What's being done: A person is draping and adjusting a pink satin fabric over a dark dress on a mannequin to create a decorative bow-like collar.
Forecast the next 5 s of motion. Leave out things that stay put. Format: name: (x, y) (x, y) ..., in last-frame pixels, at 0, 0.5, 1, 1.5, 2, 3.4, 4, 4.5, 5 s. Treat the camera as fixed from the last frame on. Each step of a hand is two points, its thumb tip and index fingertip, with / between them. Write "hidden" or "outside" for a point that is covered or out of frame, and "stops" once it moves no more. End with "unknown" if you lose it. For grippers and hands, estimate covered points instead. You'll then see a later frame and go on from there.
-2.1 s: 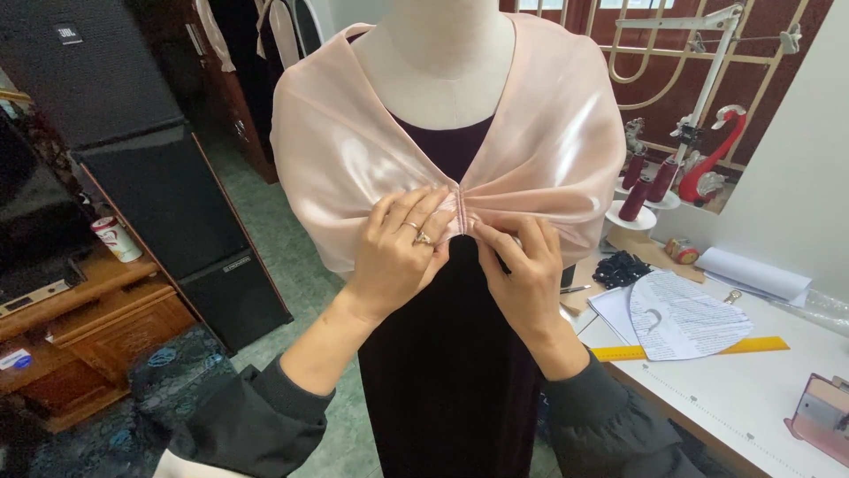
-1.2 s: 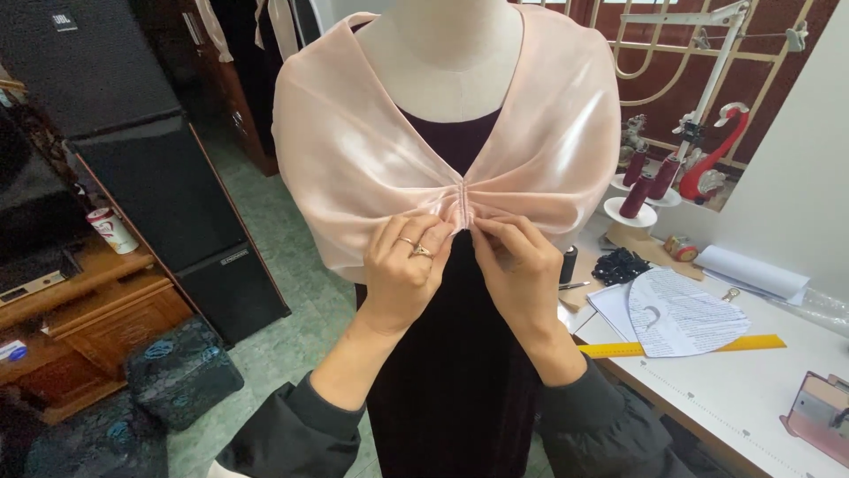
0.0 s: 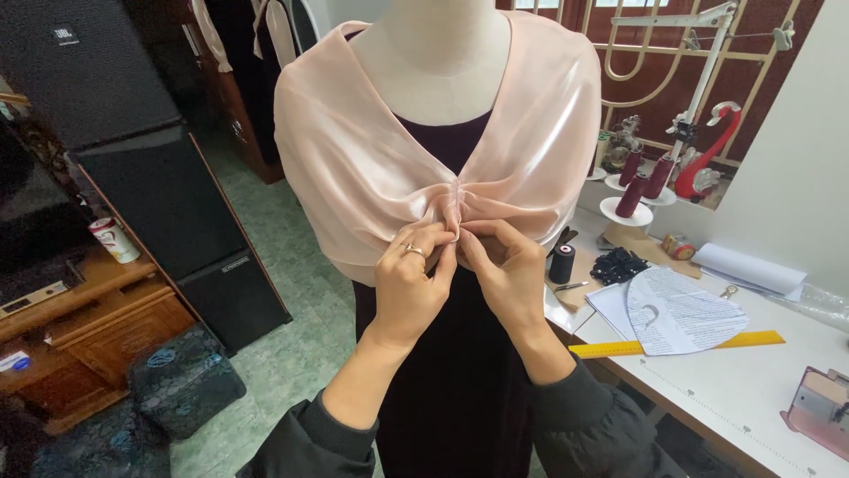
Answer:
pink satin shawl collar: (451, 186) (472, 182) (458, 189) (445, 200) (479, 193) (374, 174) (394, 165) (394, 165) (396, 153)
left hand: (455, 236)/(454, 238) (455, 240)/(453, 237) (312, 226)/(304, 219) (333, 241)/(334, 242) (333, 244)/(339, 249) (333, 229)/(339, 237) (376, 174)/(405, 167) (438, 159)/(459, 181) (468, 145)/(487, 156)
right hand: (460, 231)/(458, 224) (462, 244)/(457, 236) (618, 187)/(588, 195) (590, 175)/(574, 186) (616, 201)/(616, 208) (365, 163)/(394, 133) (285, 153)/(283, 139) (352, 198)/(366, 196) (335, 172)/(336, 186)

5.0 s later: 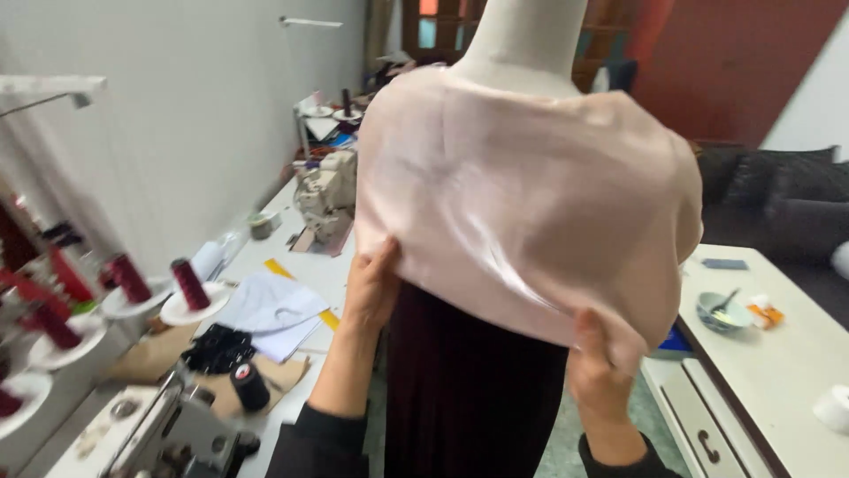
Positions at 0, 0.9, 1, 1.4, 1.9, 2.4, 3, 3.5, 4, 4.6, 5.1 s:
pink satin shawl collar: (528, 206) (509, 213) (498, 211) (511, 216) (520, 211) (518, 214) (512, 214) stops
left hand: (394, 238)/(400, 223) (319, 211)/(323, 224) (299, 180)/(296, 194) (485, 106)/(474, 101) (491, 98)/(479, 97) (486, 108)/(478, 103) (481, 104)/(480, 103) (451, 88)/(444, 89) (506, 132)/(536, 115) (499, 132)/(535, 117) (410, 84)/(411, 63)
right hand: (582, 310)/(579, 325) (579, 451)/(555, 418) (631, 416)/(607, 403) (622, 105)/(609, 96) (598, 121)/(598, 126) (603, 118)/(612, 127) (539, 117)/(559, 135) (607, 112)/(611, 118) (618, 119)/(618, 119) (621, 114)/(616, 99) (618, 118)/(600, 106)

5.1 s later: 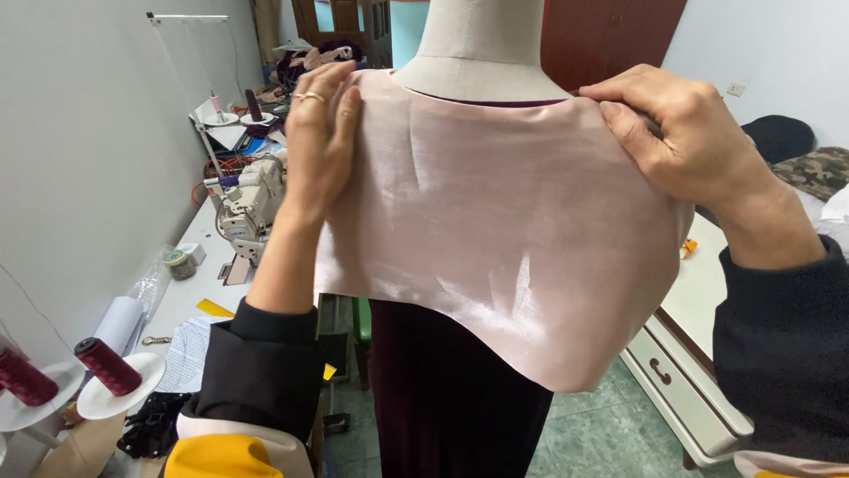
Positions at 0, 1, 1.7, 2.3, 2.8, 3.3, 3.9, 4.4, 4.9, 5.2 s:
pink satin shawl collar: (497, 215) (483, 212) (479, 210) (475, 209) (472, 195) (473, 219) (473, 219) (473, 235) (474, 252) (497, 241)
left hand: (357, 89)/(351, 62) (305, 168)/(299, 189) (297, 156)/(279, 149) (278, 285)/(331, 285) (310, 249)/(322, 247) (306, 301)/(286, 295) (554, 398)/(525, 394) unknown
right hand: (611, 106)/(585, 93) (613, 110)/(588, 93) (619, 113)/(592, 93) (663, 343)/(609, 351) (642, 326)/(634, 328) (683, 363)/(669, 357) (736, 293)/(721, 300) (645, 215)/(639, 224) (559, 176)/(556, 187) (529, 165)/(527, 176)

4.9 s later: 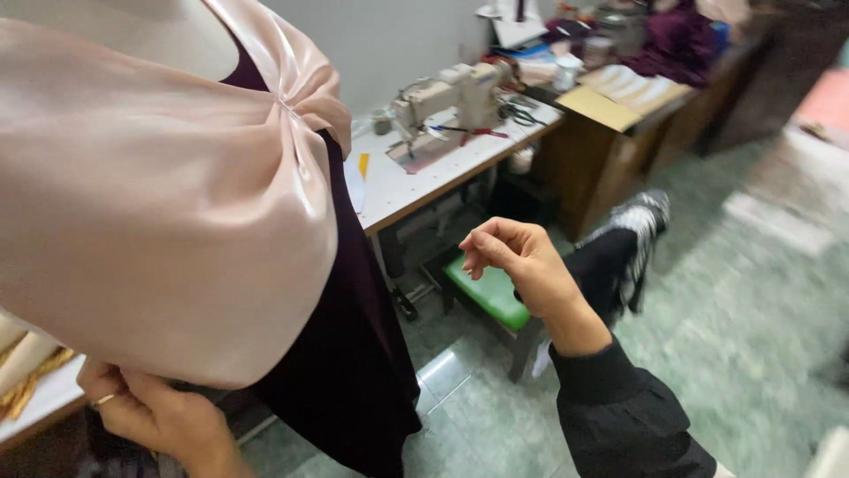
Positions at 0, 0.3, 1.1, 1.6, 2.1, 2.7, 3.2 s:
pink satin shawl collar: (186, 193) (177, 194) (220, 169) stops
left hand: (126, 450)/(115, 432) (208, 412)/(182, 397) (329, 252)/(280, 253) (352, 196)/(337, 186) (363, 151)/(340, 132) (338, 158)/(337, 111) (339, 158)/(342, 120)
right hand: (474, 233)/(464, 245) (480, 190)/(473, 205) (343, 144)/(331, 172) (357, 156)/(340, 178) (317, 12)/(328, 25) outside outside

